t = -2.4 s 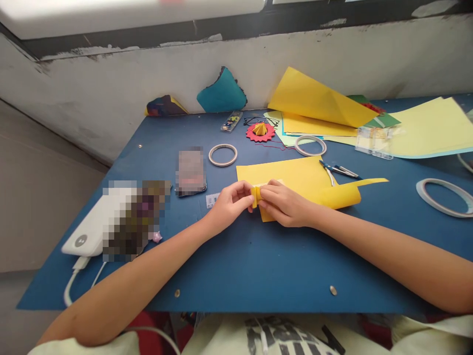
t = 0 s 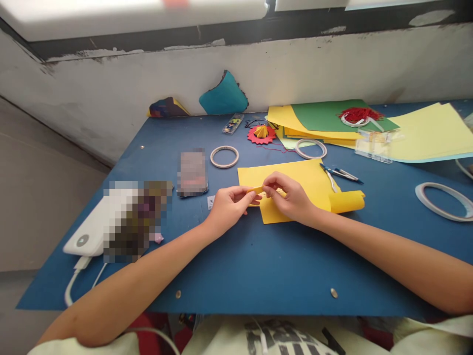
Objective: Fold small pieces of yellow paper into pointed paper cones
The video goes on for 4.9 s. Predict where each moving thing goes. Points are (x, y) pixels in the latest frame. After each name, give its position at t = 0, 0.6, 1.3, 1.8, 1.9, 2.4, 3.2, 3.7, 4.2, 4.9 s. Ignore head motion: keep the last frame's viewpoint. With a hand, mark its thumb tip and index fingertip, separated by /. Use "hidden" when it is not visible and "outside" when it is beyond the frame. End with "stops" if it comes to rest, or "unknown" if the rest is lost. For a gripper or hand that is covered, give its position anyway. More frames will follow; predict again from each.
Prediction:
left hand: (260, 193)/(260, 195) (259, 192)/(261, 197) (257, 197)/(253, 207) (258, 197)/(254, 208) (257, 197)/(255, 209) (258, 198)/(256, 208) (260, 201)/(257, 205) (261, 199)/(256, 203) (261, 198)/(252, 205) (258, 198)/(252, 204)
right hand: (265, 187)/(266, 190) (264, 188)/(266, 192) (264, 190)/(266, 195) (259, 197)/(268, 204) (260, 197)/(268, 204) (260, 197)/(273, 203) (260, 196)/(271, 202) (260, 195)/(272, 202) (261, 193)/(274, 200) (261, 194)/(272, 206)

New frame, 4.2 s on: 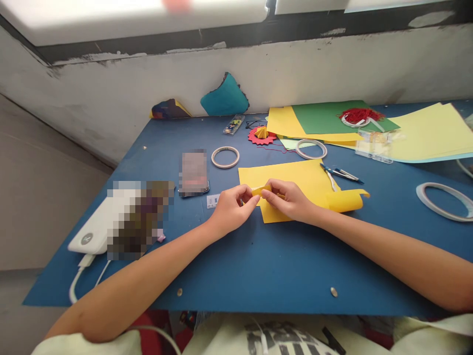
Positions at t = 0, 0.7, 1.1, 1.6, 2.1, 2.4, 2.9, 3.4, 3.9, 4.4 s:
left hand: (262, 197)/(253, 205) (258, 197)/(252, 204) (258, 197)/(256, 207) (261, 202)/(256, 213) (256, 191)/(258, 206) (259, 194)/(257, 205) (257, 192)/(257, 203) stops
right hand: (261, 192)/(275, 200) (262, 194)/(273, 205) (261, 194)/(272, 206) (261, 196)/(271, 206) (261, 193)/(268, 204) (263, 190)/(260, 187) (261, 193)/(264, 195) (263, 192)/(265, 195) (265, 191)/(262, 194) (264, 195)/(256, 195)

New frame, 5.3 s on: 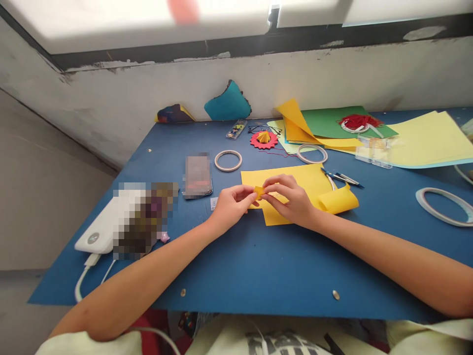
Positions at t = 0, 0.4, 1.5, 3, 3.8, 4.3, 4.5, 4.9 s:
left hand: (261, 193)/(259, 193) (261, 197)/(263, 194) (262, 198)/(264, 193) (256, 193)/(258, 194) (252, 189)/(254, 190) (253, 190)/(256, 192) (255, 193)/(259, 195) (259, 195)/(260, 196)

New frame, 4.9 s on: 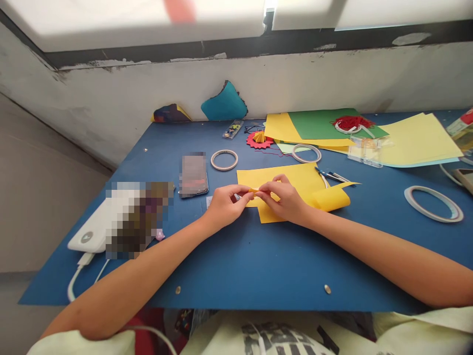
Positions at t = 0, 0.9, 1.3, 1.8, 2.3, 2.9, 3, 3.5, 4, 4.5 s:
left hand: (253, 194)/(255, 195) (258, 195)/(257, 203) (256, 192)/(254, 200) (254, 192)/(255, 201) (256, 192)/(256, 201) (256, 196)/(257, 205) stops
right hand: (257, 195)/(260, 197) (257, 194)/(260, 196) (253, 200)/(255, 206) (253, 201)/(254, 205) (254, 201)/(255, 205) (260, 190)/(257, 188) (262, 189)/(256, 187) (261, 191)/(257, 190) stops

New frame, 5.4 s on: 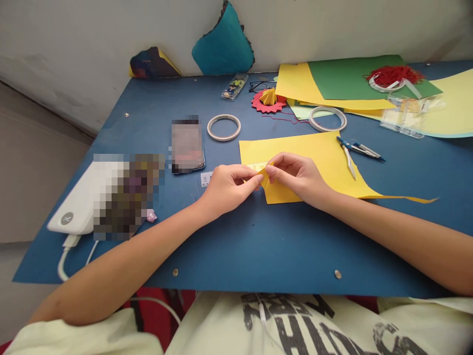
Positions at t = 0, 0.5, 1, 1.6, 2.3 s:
right hand: (266, 170)/(268, 174) (269, 163)/(271, 172) (266, 168)/(270, 178) (265, 173)/(273, 187) (264, 177)/(277, 187)

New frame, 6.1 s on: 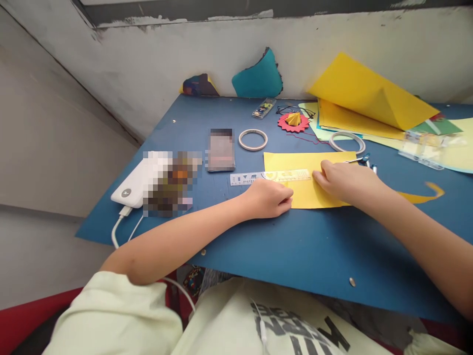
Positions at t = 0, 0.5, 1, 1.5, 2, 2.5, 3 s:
left hand: (288, 199)/(278, 206) (288, 183)/(281, 193) (284, 174)/(280, 183) (284, 176)/(276, 185) (283, 176)/(273, 187) (293, 179)/(282, 189) (291, 186)/(288, 190)
right hand: (317, 174)/(324, 177) (298, 174)/(294, 165) (289, 185)/(289, 170) (288, 190)/(288, 179) (290, 186)/(284, 182) (293, 185)/(289, 186) (297, 184)/(298, 189)

